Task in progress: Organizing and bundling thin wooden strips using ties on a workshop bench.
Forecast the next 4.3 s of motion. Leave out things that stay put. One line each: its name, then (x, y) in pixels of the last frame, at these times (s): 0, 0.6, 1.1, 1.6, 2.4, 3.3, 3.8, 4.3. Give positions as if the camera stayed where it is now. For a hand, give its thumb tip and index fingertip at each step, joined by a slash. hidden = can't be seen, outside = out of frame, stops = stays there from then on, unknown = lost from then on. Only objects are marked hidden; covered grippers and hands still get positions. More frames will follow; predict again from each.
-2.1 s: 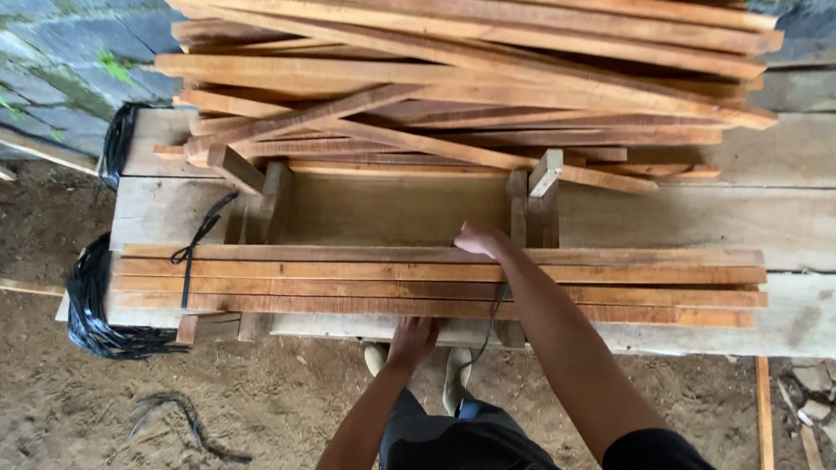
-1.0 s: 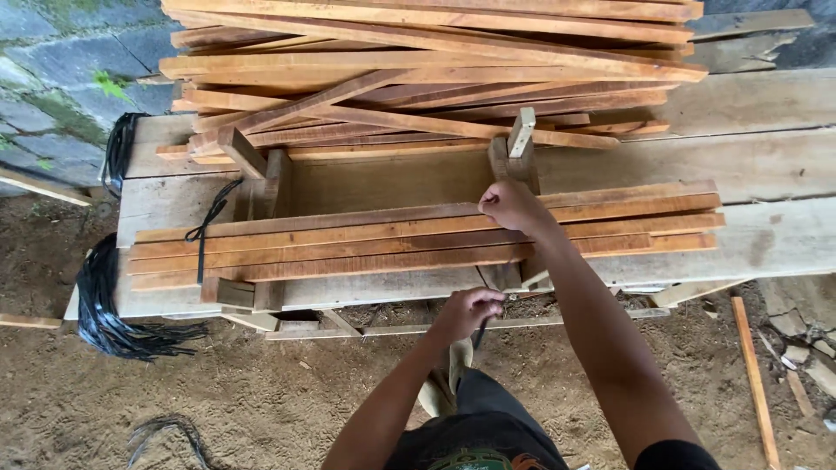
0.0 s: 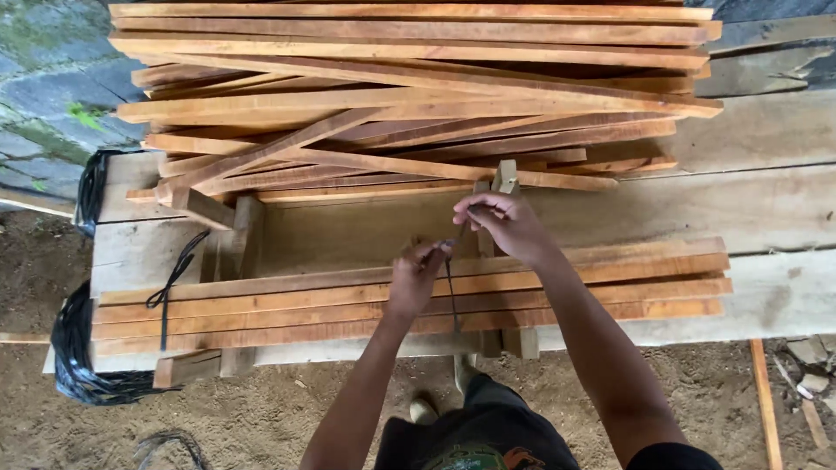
black plastic tie: (449, 272) (455, 251) (455, 251) (453, 280) (466, 253) (461, 284) (459, 276) (465, 271)
left hand: (446, 244)/(454, 247) (459, 235)/(452, 237) (467, 241)/(464, 239) (453, 245)/(460, 260) (441, 252)/(446, 268) (446, 274)/(445, 265) (455, 287)/(461, 310) (444, 255)/(455, 267)
right hand: (470, 212)/(456, 211) (461, 215)/(472, 209) (465, 232)/(469, 234) (475, 259)/(478, 262) (496, 205)/(493, 207) (465, 250)/(467, 248) (447, 254)/(446, 260) (464, 219)/(458, 226)

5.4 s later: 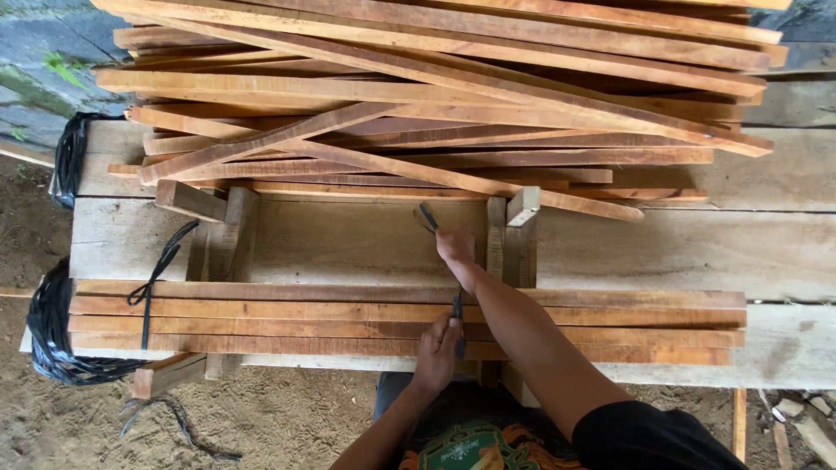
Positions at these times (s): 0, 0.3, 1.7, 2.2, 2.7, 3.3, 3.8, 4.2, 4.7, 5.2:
black plastic tie: (458, 298) (458, 296) (449, 278) (449, 280) (457, 285) (464, 282) (471, 295) (471, 294) (467, 297) (472, 303)
left hand: (454, 320)/(460, 335) (450, 318)/(456, 332) (441, 276)/(453, 295) (445, 281)/(448, 299) (445, 279)/(458, 301) (459, 267)/(457, 287) (461, 258)/(460, 273) (462, 271)/(459, 282) (467, 273)/(463, 293) (469, 285)/(462, 297)
right hand: (444, 237)/(448, 242) (449, 233)/(452, 239) (442, 230)/(444, 239) (450, 229)/(450, 241) (443, 241)/(442, 250) (472, 219)/(479, 235) (477, 294)/(487, 318) (473, 299)/(478, 308) (490, 291)/(482, 298) (506, 278)/(486, 272)

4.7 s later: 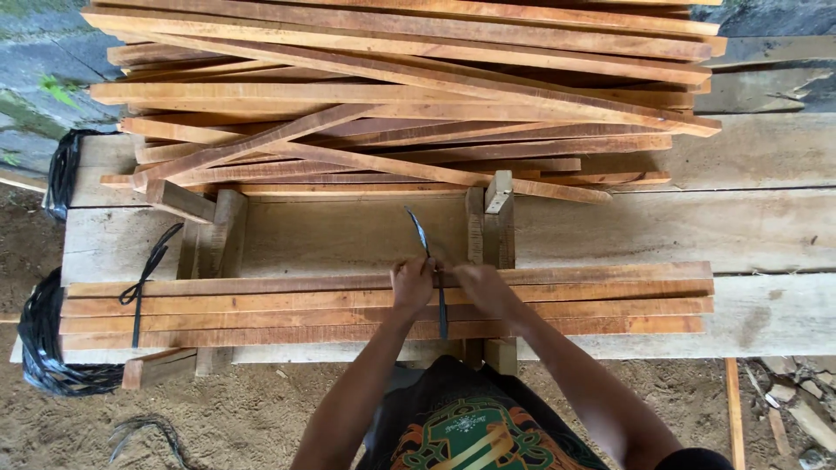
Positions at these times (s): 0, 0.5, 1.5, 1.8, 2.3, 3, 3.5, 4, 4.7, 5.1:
left hand: (438, 255)/(436, 275) (439, 265)/(434, 277) (439, 267)/(437, 270) (440, 272)/(439, 268) (437, 279)/(436, 272) (435, 272)/(419, 260) (430, 279)/(425, 273) (434, 281)/(428, 275) (433, 283)/(430, 283) (433, 292)/(431, 300)
right hand: (458, 268)/(453, 278) (469, 251)/(452, 249) (443, 276)/(437, 262) (434, 272)/(450, 282) (438, 276)/(464, 282) (440, 268)/(458, 276) (441, 270)/(448, 269) (438, 272)/(446, 267) (435, 268)/(440, 270) (423, 255)/(439, 259)

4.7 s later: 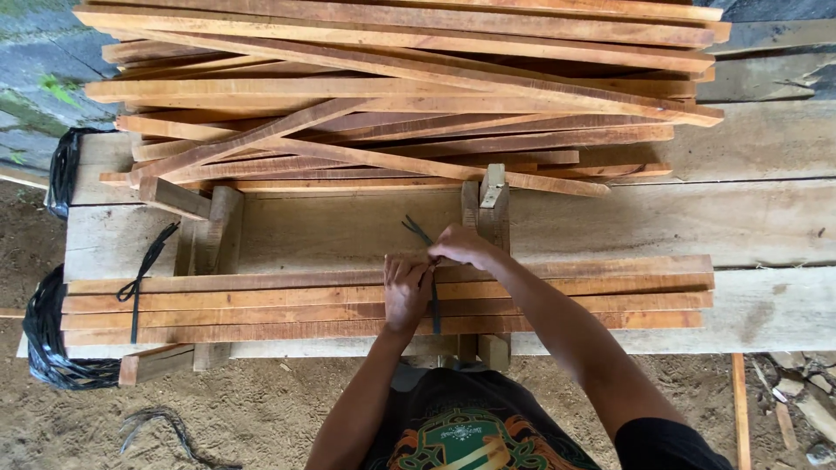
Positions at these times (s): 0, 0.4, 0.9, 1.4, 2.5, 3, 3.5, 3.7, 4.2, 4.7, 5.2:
bundle of wooden strips: (388, 304) (388, 304) (388, 304) (355, 286) (312, 263) (328, 239) (311, 224) (330, 228) (336, 229) (344, 280) (313, 263)
black plastic tie: (432, 272) (435, 277) (436, 281) (460, 282) (433, 222) (431, 235) (429, 248) (431, 253) (431, 252) (439, 299) (435, 304)
left hand: (431, 267)/(428, 268) (431, 276)/(429, 285) (427, 296)/(425, 302) (311, 289)/(304, 260) (265, 273)/(286, 242) (281, 255)/(264, 227) (265, 242)/(248, 218) (278, 245)/(261, 218) (305, 240)/(294, 211) (302, 281)/(297, 251) (297, 256)/(288, 216)
right hand: (434, 254)/(440, 256) (422, 242)/(438, 245) (429, 235)/(437, 240) (418, 219)/(425, 209) (431, 268)/(414, 236) (425, 247)/(438, 223) (422, 237)/(434, 212) (417, 238)/(429, 217) (414, 236)/(424, 208) (421, 276)/(429, 250) (396, 258)/(403, 213)

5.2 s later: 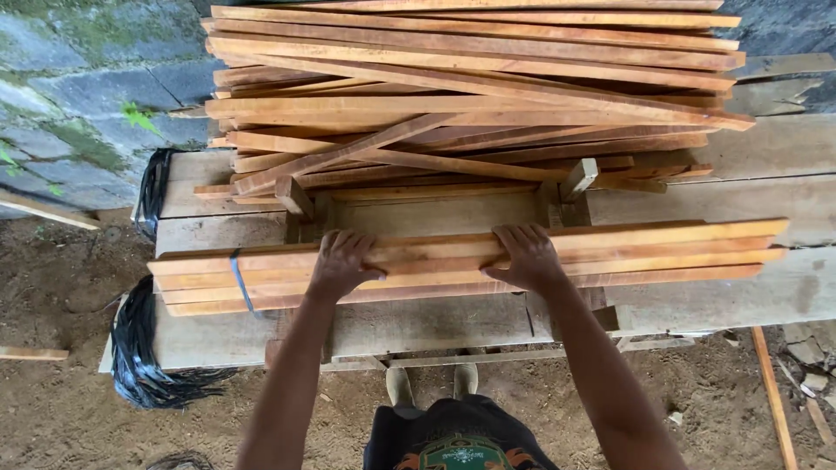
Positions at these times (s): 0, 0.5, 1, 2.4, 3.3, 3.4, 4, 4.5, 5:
bundle of wooden strips: (466, 264) (464, 253) (461, 258) (466, 248) (461, 226) (461, 228) (464, 261) (458, 246) (465, 243)
black plastic tie: (529, 313) (531, 304) (521, 237) hidden hidden hidden (526, 276) (527, 267) (527, 258)
left hand: (381, 277)/(375, 238) (383, 273)/(373, 234) (357, 288)/(386, 254) (367, 269)/(361, 243) (369, 250)/(362, 221) (368, 252)/(362, 223) (368, 284)/(366, 242) (367, 255)/(364, 230) (394, 290)/(391, 292)
right hand: (485, 272)/(493, 229) (473, 283)/(483, 229) (499, 285)/(478, 239) (500, 255)/(515, 230) (488, 241)/(501, 217) (488, 243)/(502, 220) (492, 270)/(501, 239) (482, 252)/(496, 218) (497, 220)/(503, 220)

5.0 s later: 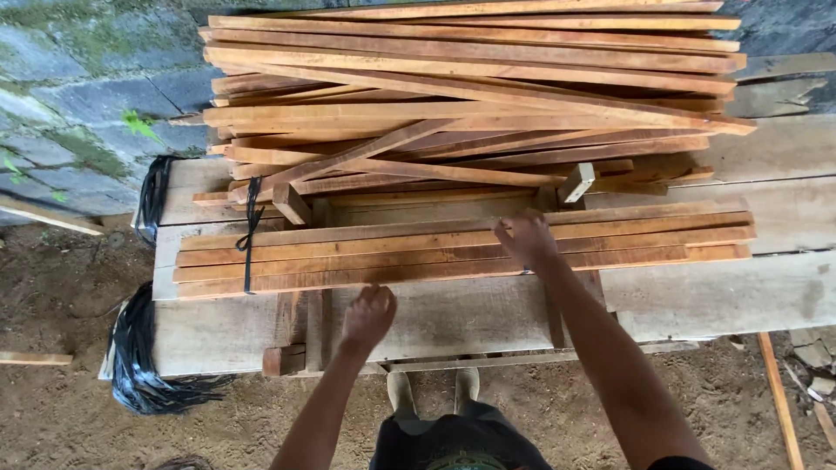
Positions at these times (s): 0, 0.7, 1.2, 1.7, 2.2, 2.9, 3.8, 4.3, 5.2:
bundle of wooden strips: (462, 249) (474, 243) (485, 242) (504, 286) (655, 305) (776, 270) (808, 201) (775, 231) (766, 226)
black plastic tie: (525, 265) (527, 250) (588, 265) (660, 350) (810, 390) outside outside (818, 339) (828, 320)
left hand: (392, 296)/(389, 298) (420, 258)/(421, 273) (430, 272)/(421, 265) (463, 317)/(432, 287) (609, 330)/(565, 293) (761, 309)/(717, 278) outside/(771, 202) (790, 226)/(749, 224) (745, 231)/(734, 203)
right hand: (495, 227)/(501, 227) (455, 212)/(480, 217) (503, 225)/(542, 223) (591, 294)/(623, 290) (762, 319)/(771, 312) outside (828, 214)/outside (808, 223)/(792, 256) (741, 260)/(775, 213)

